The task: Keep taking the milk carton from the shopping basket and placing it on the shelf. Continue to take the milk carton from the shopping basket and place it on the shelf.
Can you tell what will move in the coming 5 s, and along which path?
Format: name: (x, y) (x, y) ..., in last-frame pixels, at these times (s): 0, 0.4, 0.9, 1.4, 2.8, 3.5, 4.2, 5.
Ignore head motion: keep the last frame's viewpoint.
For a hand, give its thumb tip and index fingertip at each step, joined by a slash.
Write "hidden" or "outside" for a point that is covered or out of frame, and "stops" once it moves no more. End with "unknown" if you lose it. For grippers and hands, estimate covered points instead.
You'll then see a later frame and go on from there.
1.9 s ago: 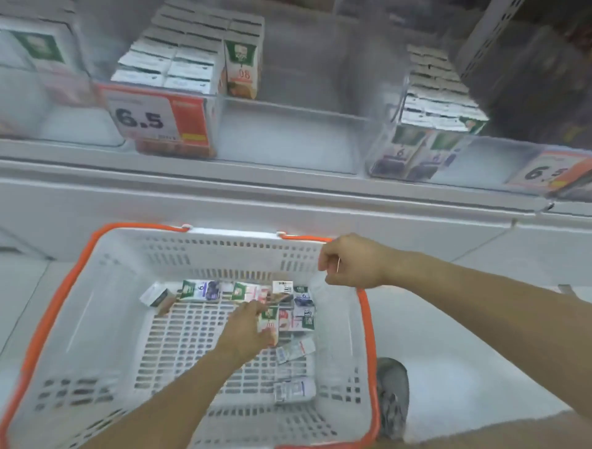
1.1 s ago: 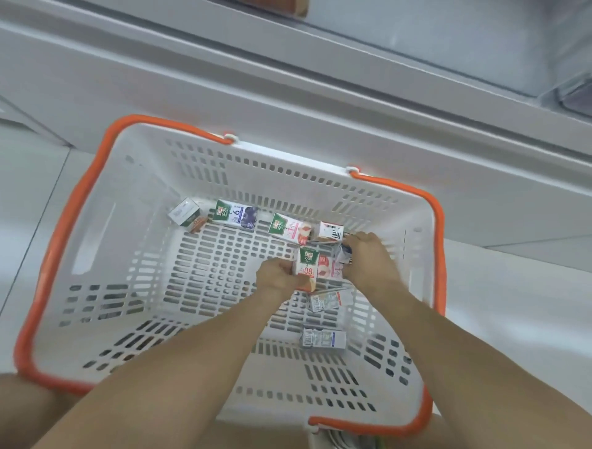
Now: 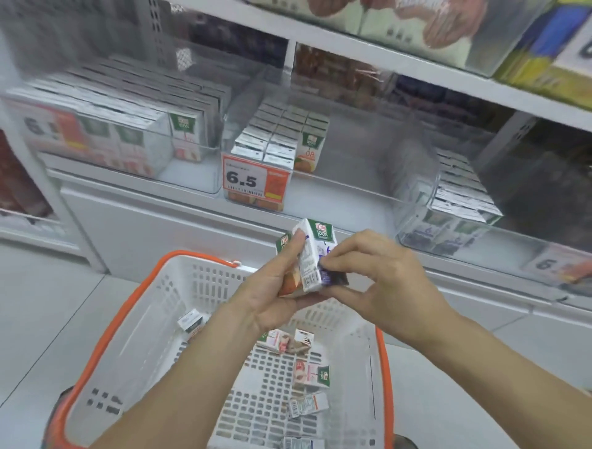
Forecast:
orange-print drink carton: (288, 264) (318, 267) (383, 253) (396, 249) (324, 148) (309, 154) stops
purple grape-print drink carton: (318, 255) (353, 276) (533, 191) (502, 227) (486, 235) stops
purple grape-print drink carton: (228, 322) (228, 322) (228, 322) (228, 322) (228, 322) (228, 322) (228, 322) (244, 324)
orange-print drink carton: (302, 341) (302, 341) (302, 341) (302, 341) (302, 341) (302, 341) (302, 341) (303, 327)
left hand: (302, 234)/(330, 251) (359, 256)/(361, 262) (391, 241)/(396, 254) (410, 240)/(408, 250) (290, 199)/(279, 172) (282, 192)/(292, 162) (220, 327)/(231, 300) (231, 342)/(232, 319)
right hand: (321, 285)/(319, 261) (364, 278)/(346, 242) (530, 201)/(550, 180) (503, 222)/(509, 202) (326, 147)/(335, 132) (325, 119)/(329, 125) (301, 331)/(299, 309) (297, 333)/(300, 318)

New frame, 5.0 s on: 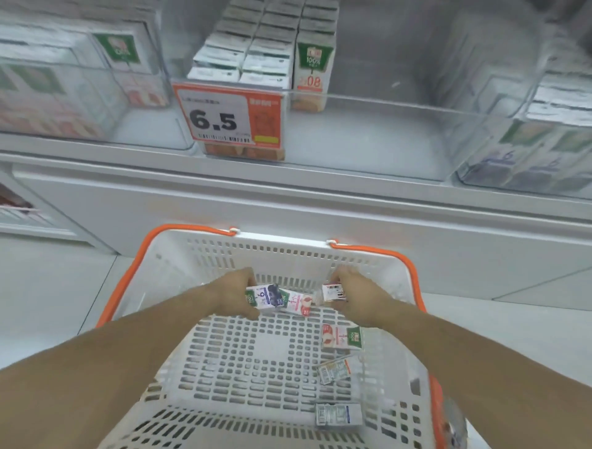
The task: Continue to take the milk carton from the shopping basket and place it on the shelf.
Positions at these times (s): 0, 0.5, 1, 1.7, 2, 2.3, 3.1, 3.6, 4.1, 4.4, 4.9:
purple grape-print drink carton: (265, 296) (189, 236) (191, 205) (158, 254) (183, 196) (176, 165) (323, 185) outside outside outside outside
orange-print drink carton: (333, 293) (328, 169) (277, 129) (280, 201) (312, 97) (341, 37) (313, 81) stops
left hand: (253, 319)/(251, 293) (193, 254)/(220, 187) (208, 152)/(239, 154) (272, 187)/(266, 177) (254, 135)/(265, 127) (220, 93)/(235, 135) (331, 155)/(308, 117) (526, 95)/(492, 51) (590, 131)/outside (570, 137)/(515, 35) (566, 142)/(508, 47)
right hand: (327, 302)/(328, 284) (351, 214)/(366, 161) (302, 180)/(335, 156) (299, 172)/(293, 134) (351, 43)/(337, 38) (358, 20)/(373, 0) (348, 157)/(301, 89) outside outside outside outside

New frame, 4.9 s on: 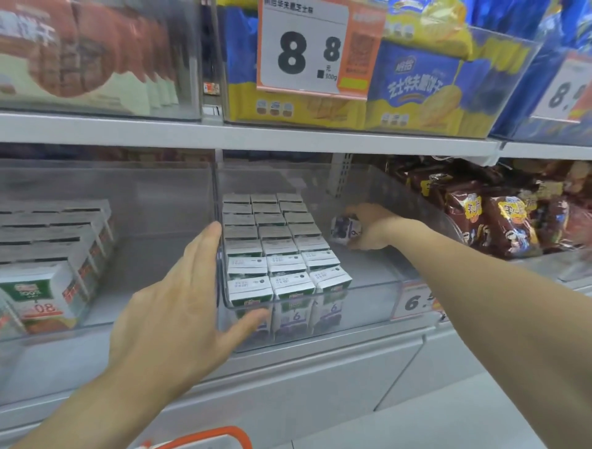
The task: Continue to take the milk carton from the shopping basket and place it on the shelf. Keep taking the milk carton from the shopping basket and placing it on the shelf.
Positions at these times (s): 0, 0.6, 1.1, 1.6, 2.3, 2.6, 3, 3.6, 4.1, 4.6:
purple grape-print drink carton: (346, 229) (324, 207) (316, 206) (311, 204) stops
left hand: (266, 317)/(213, 243) (269, 311)/(216, 242) (270, 309)/(218, 238) (213, 320)/(180, 264) outside outside outside outside outside outside
right hand: (346, 246)/(343, 218) (322, 214)/(325, 197) (320, 213)/(323, 197) (270, 327)/(281, 318) outside outside outside outside outside outside

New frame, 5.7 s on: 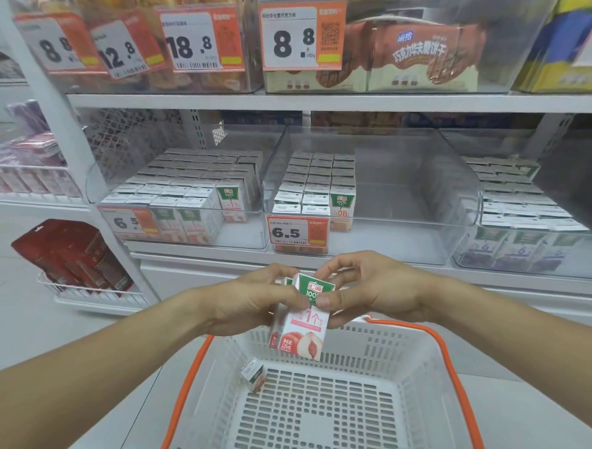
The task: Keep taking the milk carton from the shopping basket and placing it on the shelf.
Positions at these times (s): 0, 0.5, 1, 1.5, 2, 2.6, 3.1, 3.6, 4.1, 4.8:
pink peach-print drink carton: (280, 319) (254, 351) (224, 319) (208, 181) (213, 183) (219, 185) hidden hidden hidden hidden
pink peach-print drink carton: (306, 317) (282, 349) (246, 315) (216, 184) (217, 219) stops
orange-print drink carton: (253, 375) (253, 375) (253, 375) (253, 375) (253, 375) (253, 375) (264, 388) (276, 402) (295, 314) (296, 262)
orange-print drink carton: outside outside outside outside outside outside outside outside (347, 344) (359, 254)
left hand: (307, 314)/(306, 282) (281, 356)/(286, 268) (238, 297)/(243, 245) (211, 229)/(198, 208) (205, 240)/(197, 209) (238, 318)/(239, 312) (262, 385)/(253, 357) (277, 406)/(264, 404) (286, 325)/(284, 317) (306, 230)/(308, 248)
right hand: (320, 307)/(316, 286) (289, 343)/(260, 297) (258, 313)/(239, 285) (218, 188)/(200, 161) (209, 204)/(217, 197) (293, 331)/(286, 330) (348, 446)/(350, 432) outside/(373, 446) (344, 345)/(350, 341) (367, 251)/(359, 235)

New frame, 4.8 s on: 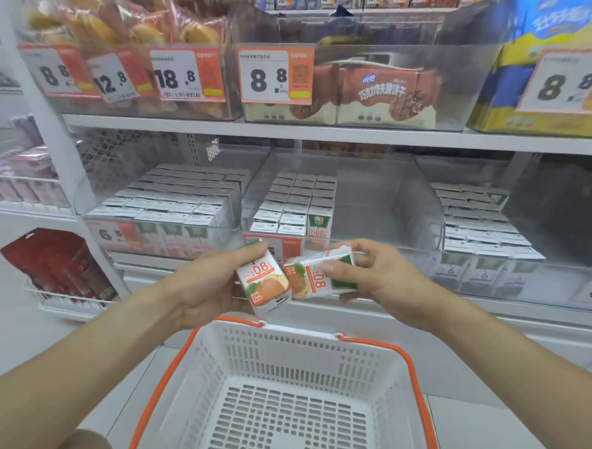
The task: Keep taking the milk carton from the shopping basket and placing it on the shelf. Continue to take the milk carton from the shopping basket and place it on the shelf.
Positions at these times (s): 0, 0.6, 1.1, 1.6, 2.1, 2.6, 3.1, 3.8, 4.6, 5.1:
orange-print drink carton: (263, 280) (276, 268) (283, 302) (290, 321) (303, 289) (327, 213) (325, 217) (318, 219) hidden hidden
orange-print drink carton: (320, 274) (335, 248) (302, 286) (309, 322) (308, 273) (339, 213) (323, 240) (314, 251) stops
purple grape-print drink carton: hidden hidden hidden hidden hidden hidden hidden hidden outside (355, 447)
left hand: (272, 249)/(277, 266) (278, 251)/(290, 260) (305, 263)/(325, 281) (296, 349)/(309, 284) (300, 278)/(294, 249) (292, 254)/(293, 238) (295, 248)/(295, 236) (297, 247)/(295, 234) outside outside/(346, 444)
right hand: (325, 272)/(325, 256) (340, 229)/(335, 254) (312, 270)/(310, 268) (307, 313)/(288, 285) (315, 278)/(308, 259) (327, 233)/(326, 203) (313, 240)/(319, 210) (335, 213)/(335, 206) outside (356, 446)/(350, 435)

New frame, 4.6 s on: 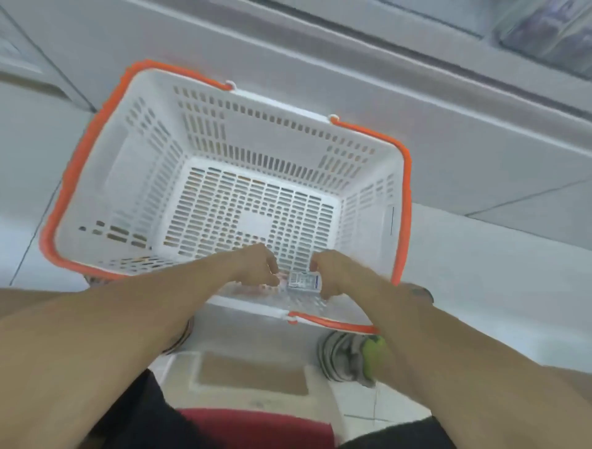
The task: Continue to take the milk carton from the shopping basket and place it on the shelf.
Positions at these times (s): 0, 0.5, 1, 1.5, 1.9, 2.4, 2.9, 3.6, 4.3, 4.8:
purple grape-print drink carton: (304, 281) (333, 227) outside outside outside outside outside stops
left hand: (278, 279)/(274, 272) (325, 248)/(322, 225) outside outside outside outside outside outside outside outside
right hand: (325, 294)/(314, 269) (335, 227)/(330, 218) outside outside outside outside outside outside outside outside

